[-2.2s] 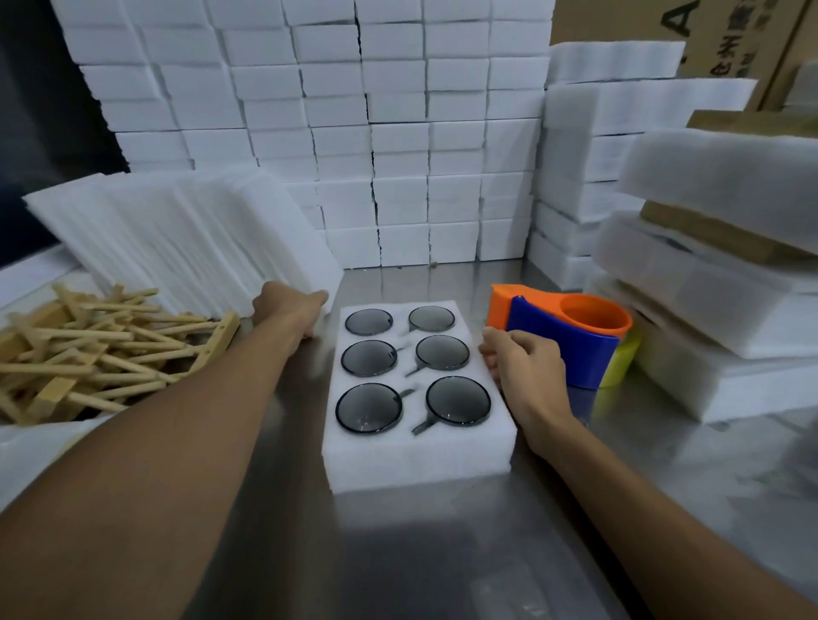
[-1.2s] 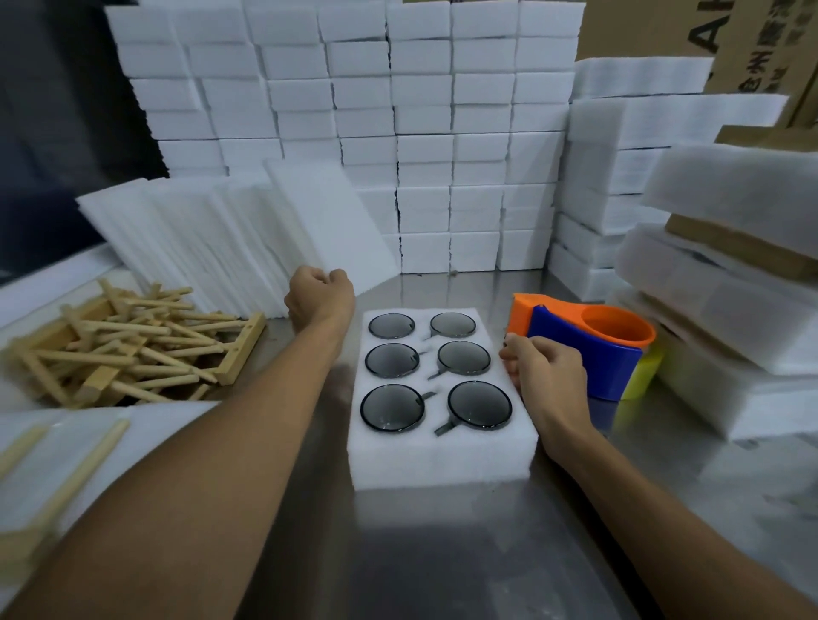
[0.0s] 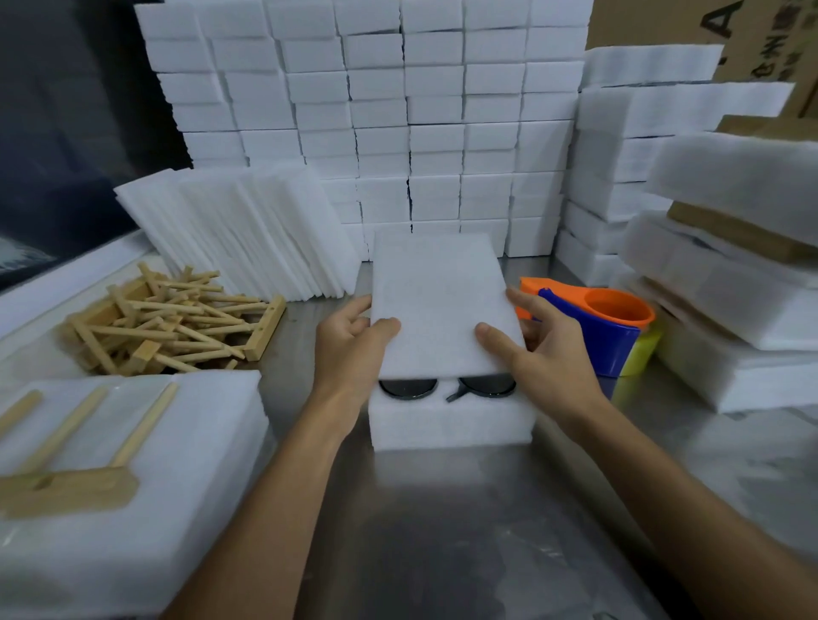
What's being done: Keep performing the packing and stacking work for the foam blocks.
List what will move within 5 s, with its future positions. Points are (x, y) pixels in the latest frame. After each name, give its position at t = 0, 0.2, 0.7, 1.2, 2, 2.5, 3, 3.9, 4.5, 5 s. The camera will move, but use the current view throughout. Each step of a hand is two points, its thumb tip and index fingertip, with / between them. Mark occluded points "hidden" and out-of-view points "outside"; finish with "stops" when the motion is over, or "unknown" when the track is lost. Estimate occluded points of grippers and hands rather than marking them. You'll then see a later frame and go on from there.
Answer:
white foam block holding six glass cups: (450, 415) (450, 415) (450, 415) (451, 421) (444, 393) stops
thin white foam sheet: (441, 304) (441, 323) (444, 336) (445, 338) (438, 324) stops
wooden rack with three pegs: (262, 329) (262, 329) (262, 329) (262, 329) (262, 329) (262, 329) (262, 329) (275, 310) (286, 326) (342, 262)
left hand: (394, 322)/(393, 295) (389, 326)/(379, 294) (384, 337)/(384, 328) (381, 341)/(383, 318) (388, 319)/(383, 297) (428, 312)/(401, 292) (426, 312)/(392, 290) (265, 343)/(253, 327) (268, 361)/(256, 345) (304, 244)/(306, 257)
right hand: (480, 327)/(505, 286) (481, 330)/(501, 306) (495, 341)/(489, 307) (492, 342)/(485, 307) (482, 327)/(479, 299) (457, 317)/(458, 319) (445, 313)/(467, 290) (447, 317)/(465, 292) (467, 317)/(461, 292) (464, 313)/(462, 292)

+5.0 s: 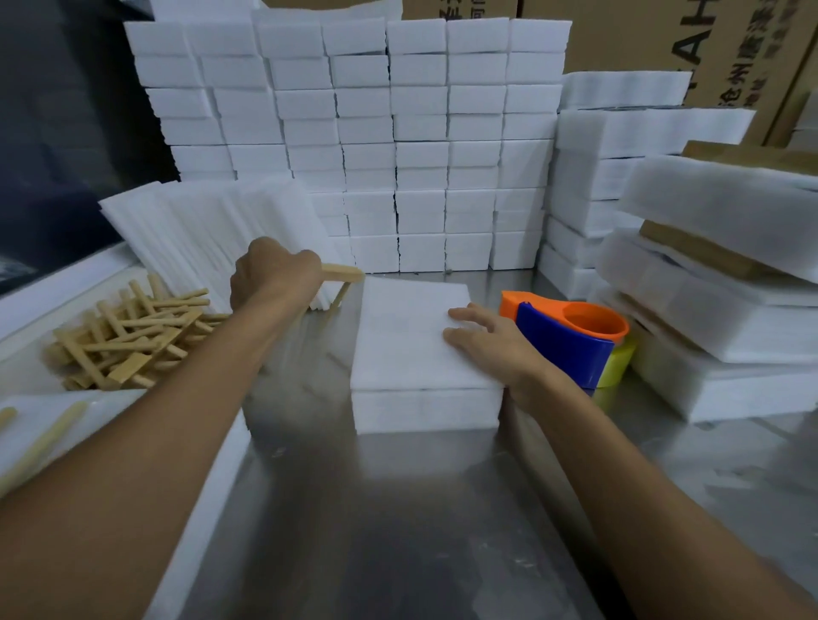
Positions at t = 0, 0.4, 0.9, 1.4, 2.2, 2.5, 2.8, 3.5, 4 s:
wooden rack with three pegs: (327, 276) (370, 210) (406, 276) (407, 320) (404, 318) (403, 316) (402, 317) (392, 316) (392, 316)
orange and blue tape dispenser: (569, 337) (569, 337) (569, 337) (569, 337) (569, 337) (569, 337) (569, 337) (544, 325) (498, 272)
left hand: (288, 259)/(290, 272) (318, 212)/(333, 225) (392, 298)/(402, 304) (389, 318)/(391, 311) (394, 313)/(394, 291) (394, 320)/(396, 296) (390, 321)/(398, 299) (393, 319)/(396, 295) (407, 248)/(418, 240)
right hand: (446, 327)/(445, 307) (445, 328)/(446, 316) (433, 330)/(430, 307) (436, 344)/(431, 337) (433, 341)/(423, 337) (433, 342)/(423, 337) (430, 343)/(420, 335) (534, 321)/(566, 328) (525, 222)/(565, 252)

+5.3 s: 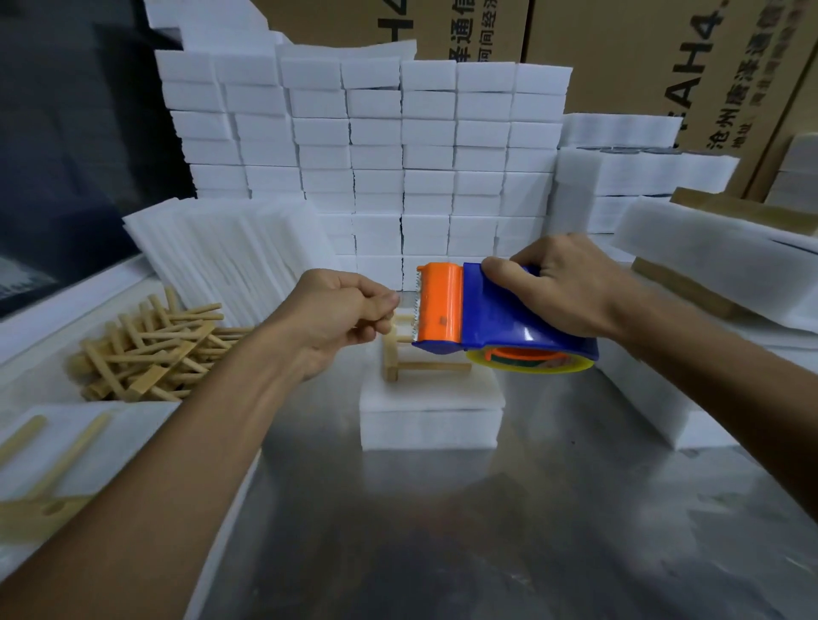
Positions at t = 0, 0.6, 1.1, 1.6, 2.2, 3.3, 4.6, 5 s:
orange and blue tape dispenser: (505, 316) (526, 308) (494, 320) (492, 327) (492, 330) (493, 331) (569, 292) (594, 293)
left hand: (396, 304)/(394, 304) (305, 300)/(307, 301) (289, 347)/(298, 340) (317, 369)/(314, 370) (354, 373)/(353, 379) (370, 315)/(364, 331) (406, 350)/(409, 312) (403, 349)/(406, 312)
right hand: (482, 252)/(519, 297) (472, 256)/(528, 289) (431, 288)/(484, 283) (431, 299)/(482, 287) (431, 300)/(481, 288) (430, 301)/(479, 295) (510, 258)/(566, 269) (532, 263)/(586, 270)

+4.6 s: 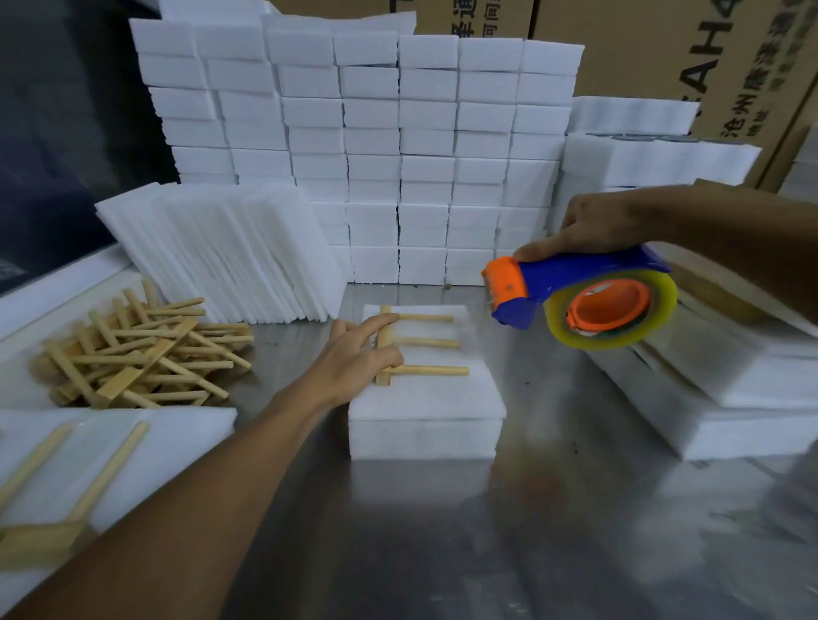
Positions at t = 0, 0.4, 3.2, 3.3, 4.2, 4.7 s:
orange and blue tape dispenser: (578, 294) (605, 295) (539, 345) (542, 342) (560, 316) (506, 335)
left hand: (399, 352)/(403, 310) (396, 352)/(400, 309) (431, 367)/(404, 313) (428, 366)/(406, 313) stops
right hand: (513, 255)/(573, 267) (537, 260)/(594, 268) (476, 340)/(506, 313) unknown

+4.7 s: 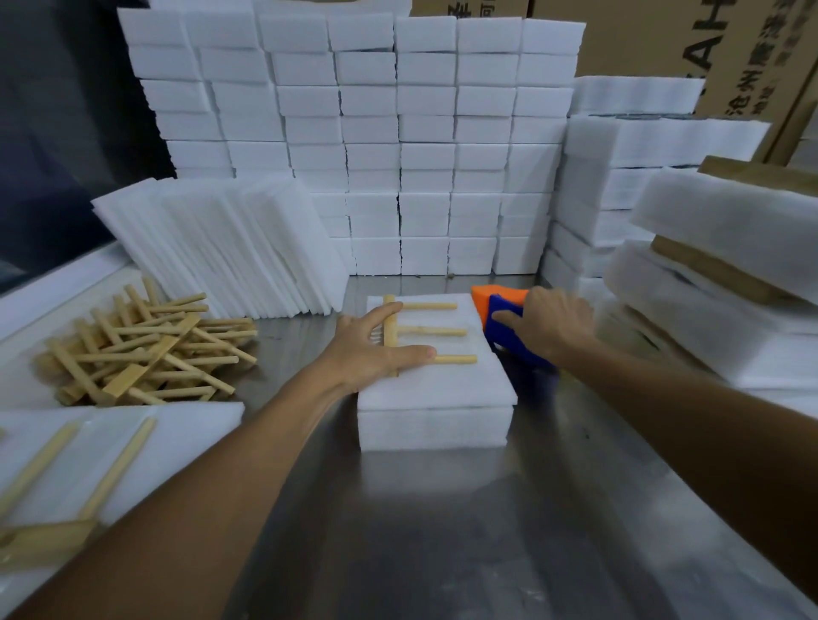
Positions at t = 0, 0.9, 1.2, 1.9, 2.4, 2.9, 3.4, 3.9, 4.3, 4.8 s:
white foam block holding six glass cups: (433, 426) (433, 426) (437, 424) (432, 426) (432, 426) (433, 425) (437, 408) (466, 449) (472, 461) (479, 441)
thin white foam sheet: (435, 348) (435, 348) (434, 348) (429, 349) (430, 348) (431, 348) (438, 324) (455, 360) (463, 367) (456, 356)
wooden rack with three pegs: (414, 331) (414, 331) (414, 332) (411, 333) (412, 332) (413, 332) (421, 304) (433, 337) (441, 346) (430, 338)
orange and blue tape dispenser: (514, 322) (537, 322) stops
left hand: (433, 359)/(413, 306) (376, 315)/(347, 325) (363, 345)/(372, 370) (318, 360)/(334, 339) (343, 359)/(343, 355) (346, 367)/(356, 366) (356, 312)/(369, 336) (433, 342)/(421, 346) (435, 356)/(428, 353) (434, 353)/(418, 352)
right hand: (497, 309)/(537, 321) (464, 346)/(455, 343) (471, 341)/(472, 340) (471, 343)/(469, 342) (472, 343)/(466, 343) (471, 344)/(467, 344) (481, 324)/(475, 316) (499, 351)/(477, 335) (502, 357)/(486, 339) (538, 361)/(507, 358)

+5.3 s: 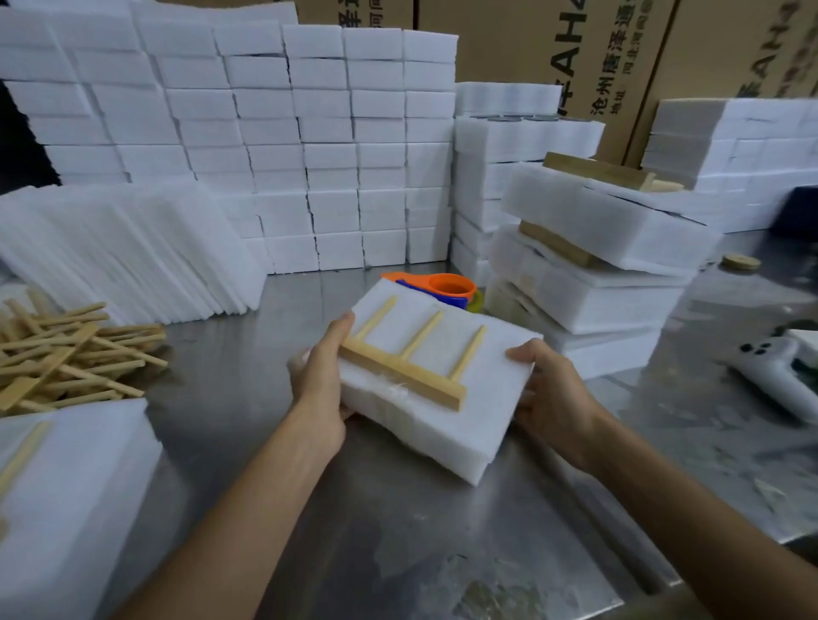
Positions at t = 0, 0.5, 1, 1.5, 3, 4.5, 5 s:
white foam block holding six glass cups: (409, 422) (485, 436) (546, 471) (606, 476) (593, 466) stops
thin white foam sheet: (428, 360) (514, 372) (568, 392) (607, 401) (627, 403) stops
wooden rack with three pegs: (412, 355) (498, 363) (554, 388) (605, 401) (630, 403) stops
orange and blue tape dispenser: (437, 289) (429, 301) (437, 303) (428, 303) stops
left hand: (358, 315)/(345, 336) (401, 311)/(406, 303) (432, 301)/(439, 279) (514, 345)/(508, 362) (576, 390)/(512, 342) (378, 329)/(377, 327) (379, 352)/(366, 336)
right hand: (504, 357)/(484, 352) (588, 367)/(575, 372) (642, 364)/(612, 370) (628, 349)/(634, 369) (614, 351)/(622, 362) (451, 150)/(465, 125) (467, 149)/(499, 123)

